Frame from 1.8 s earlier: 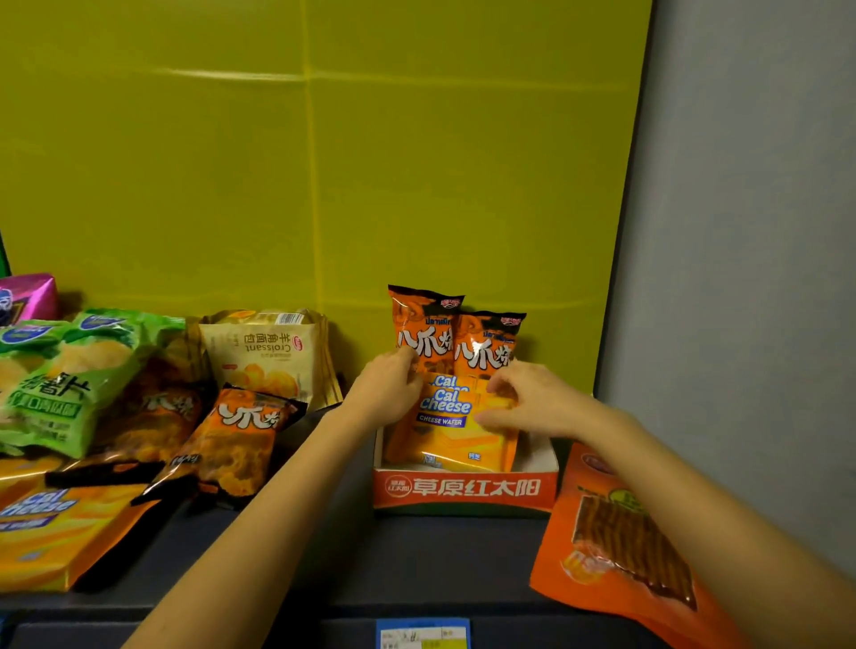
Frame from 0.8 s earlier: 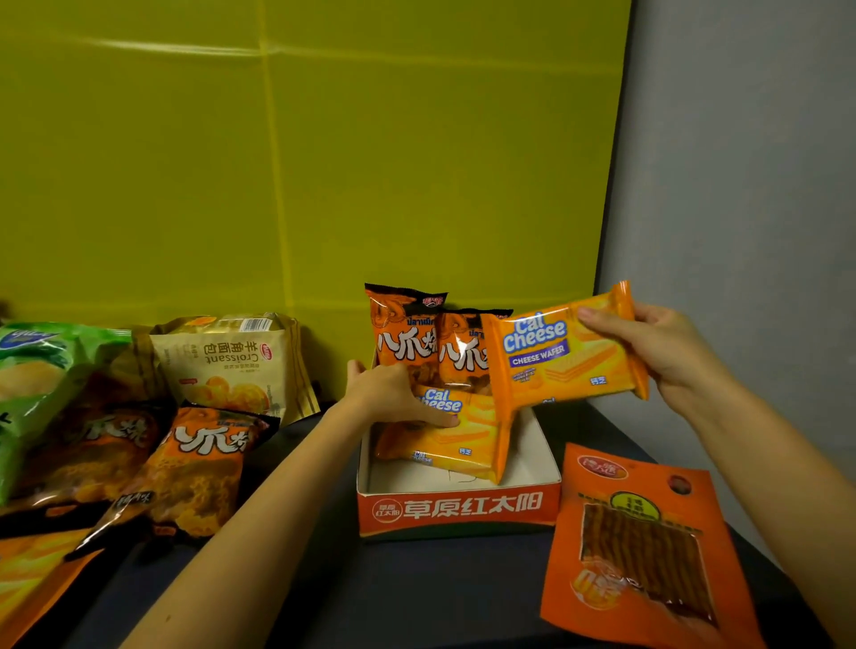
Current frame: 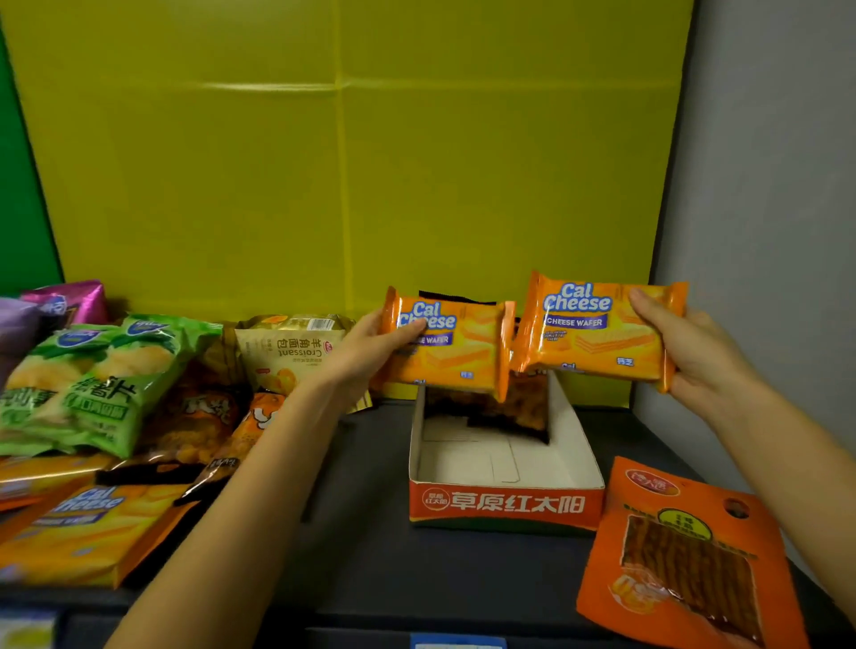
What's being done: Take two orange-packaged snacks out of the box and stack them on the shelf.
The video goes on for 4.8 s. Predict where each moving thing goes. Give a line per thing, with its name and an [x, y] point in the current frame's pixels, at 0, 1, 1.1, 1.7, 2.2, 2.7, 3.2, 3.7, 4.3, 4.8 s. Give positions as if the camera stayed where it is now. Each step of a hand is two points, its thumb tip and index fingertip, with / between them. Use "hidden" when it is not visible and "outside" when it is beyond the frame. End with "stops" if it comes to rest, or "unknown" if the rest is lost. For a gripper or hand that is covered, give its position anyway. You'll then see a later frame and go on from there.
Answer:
orange cheese wafer pack: [598, 329] outside outside outside outside outside outside outside outside outside
orange cheese wafer pack: [445, 344] hidden hidden hidden outside outside outside outside outside outside
right hand: [627, 288]/[624, 292] outside outside outside outside outside outside outside outside outside

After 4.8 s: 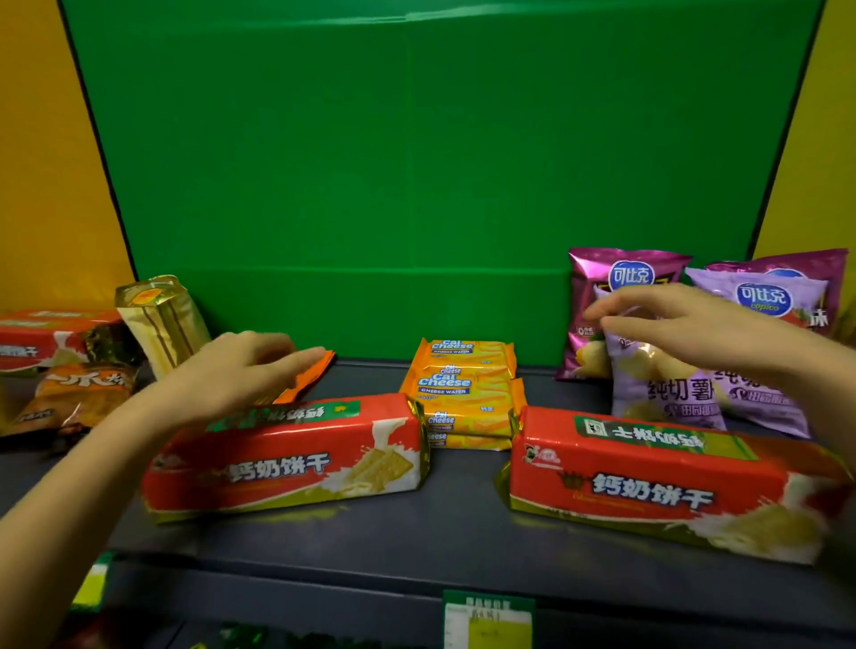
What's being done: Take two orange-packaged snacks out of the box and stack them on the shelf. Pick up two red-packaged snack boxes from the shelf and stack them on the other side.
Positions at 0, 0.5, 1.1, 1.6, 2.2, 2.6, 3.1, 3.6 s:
red biscuit box: [288, 458] [281, 455] [277, 457] outside hidden outside outside outside
red biscuit box: [665, 482] [663, 483] [681, 486] [528, 469] outside outside outside [44, 225]
left hand: [332, 349]/[301, 377] [199, 436]/[188, 386] [200, 491]/[197, 411] outside unknown
right hand: [586, 319]/[571, 323] [756, 487]/[763, 430] outside/[771, 451] [728, 579]/[610, 424] outside/[24, 420] outside outside/[55, 204] outside/[84, 208]

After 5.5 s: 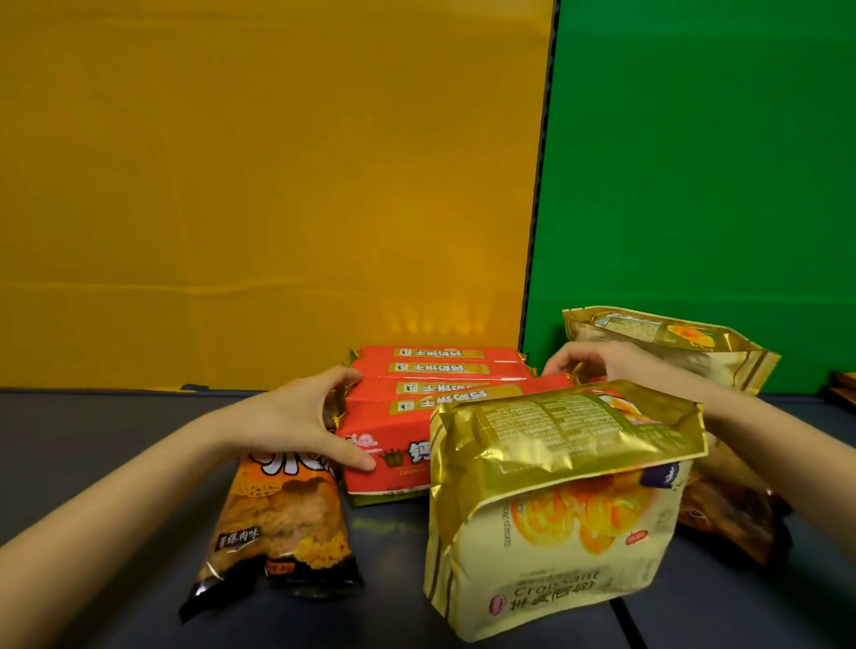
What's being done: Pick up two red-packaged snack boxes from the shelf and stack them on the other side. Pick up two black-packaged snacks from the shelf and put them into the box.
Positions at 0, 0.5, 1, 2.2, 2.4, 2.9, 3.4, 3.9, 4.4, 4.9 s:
red biscuit box: [421, 439] [413, 442] [387, 446] [387, 446] [387, 446] hidden hidden hidden hidden hidden
orange and black snack bag: [278, 522] [278, 522] [278, 522] [192, 503] [141, 476] [619, 540] outside outside outside outside
orange and black snack bag: [733, 498] [733, 498] [708, 471] [780, 473] [836, 507] outside hidden hidden outside outside
left hand: [376, 462]/[377, 373] [356, 457]/[366, 382] [343, 436]/[303, 372] [208, 510]/[189, 464] [149, 482]/[118, 429] outside/[618, 435] unknown

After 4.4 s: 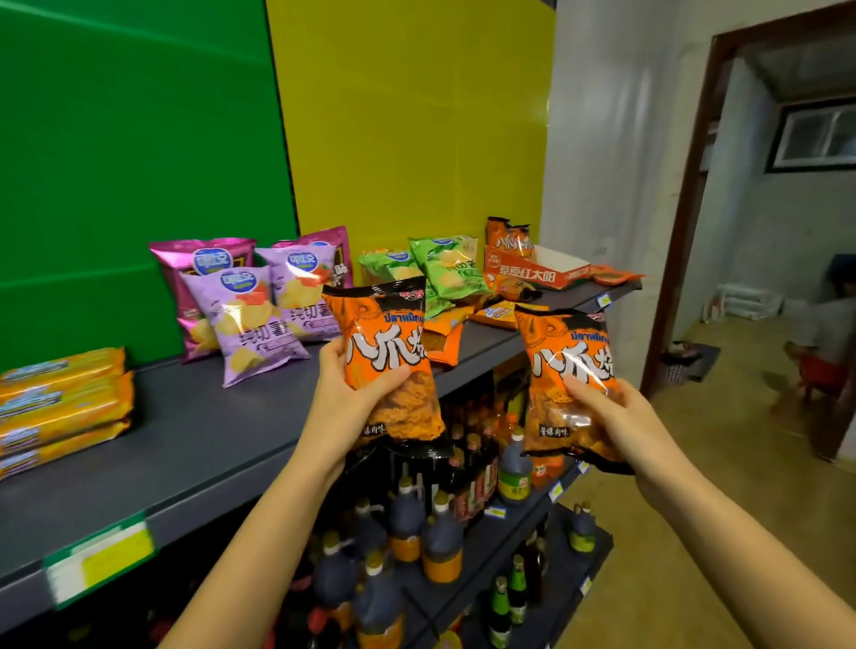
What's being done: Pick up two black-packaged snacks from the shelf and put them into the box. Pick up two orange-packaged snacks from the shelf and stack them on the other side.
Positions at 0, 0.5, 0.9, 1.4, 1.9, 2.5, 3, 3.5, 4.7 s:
orange and black snack bag: [388, 364] [536, 305] [594, 292] [581, 236] [551, 215] [523, 240] [521, 247] [516, 250] [579, 231]
orange and black snack bag: [571, 385] [658, 302] [677, 292] [641, 233] [607, 204] [560, 227] [549, 241] [547, 244] [562, 242]
left hand: [405, 365]/[362, 331] [557, 304]/[507, 283] [609, 288]/[568, 275] [594, 230]/[564, 225] [563, 212]/[539, 207] [534, 244]/[509, 233] [530, 244]/[508, 232] [524, 244]/[502, 244] [599, 272]/[592, 280]
right hand: [563, 377]/[572, 374] [654, 296]/[648, 297] [668, 288]/[666, 290] [635, 231]/[625, 233] [598, 204]/[587, 206] [554, 235]/[544, 230] [543, 246]/[540, 221] [544, 246]/[538, 231] [619, 268]/[625, 275]

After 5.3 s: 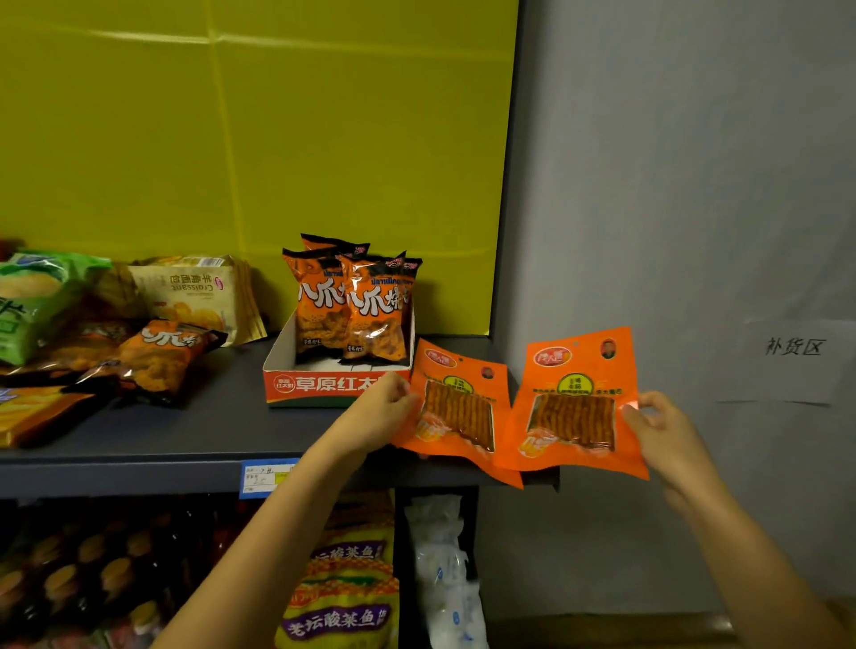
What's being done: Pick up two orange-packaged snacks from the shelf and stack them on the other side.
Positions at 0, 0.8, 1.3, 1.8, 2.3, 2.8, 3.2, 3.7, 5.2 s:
flat orange spicy strip packet: [575, 405] [253, 395] outside outside outside outside outside outside outside
flat orange spicy strip packet: [457, 411] outside hidden hidden hidden outside outside outside hidden
left hand: [419, 388]/[420, 395] outside unknown
right hand: [619, 403]/[613, 408] [305, 368]/[296, 365] outside outside outside outside outside outside outside

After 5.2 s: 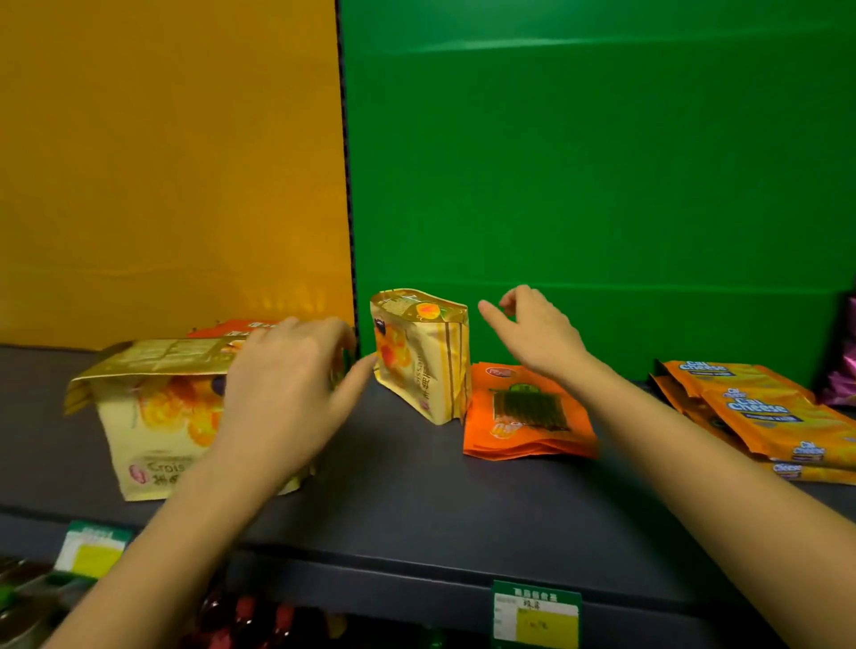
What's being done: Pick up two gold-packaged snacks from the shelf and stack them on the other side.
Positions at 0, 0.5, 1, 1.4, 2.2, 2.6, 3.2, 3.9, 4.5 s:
gold croissant bag: [174, 418] [174, 418] [207, 422] [162, 362] [753, 369] outside outside outside outside
gold croissant bag: [420, 355] [420, 355] [421, 354] [430, 312] outside hidden hidden hidden outside
left hand: [385, 354]/[351, 355] [101, 376]/[102, 345] [152, 480]/[182, 420] [91, 411]/[132, 346] [806, 401]/[763, 347] outside outside outside outside
right hand: [480, 301]/[502, 300] [401, 317]/[469, 276] [410, 359]/[458, 332] [427, 299]/[455, 291] outside unknown

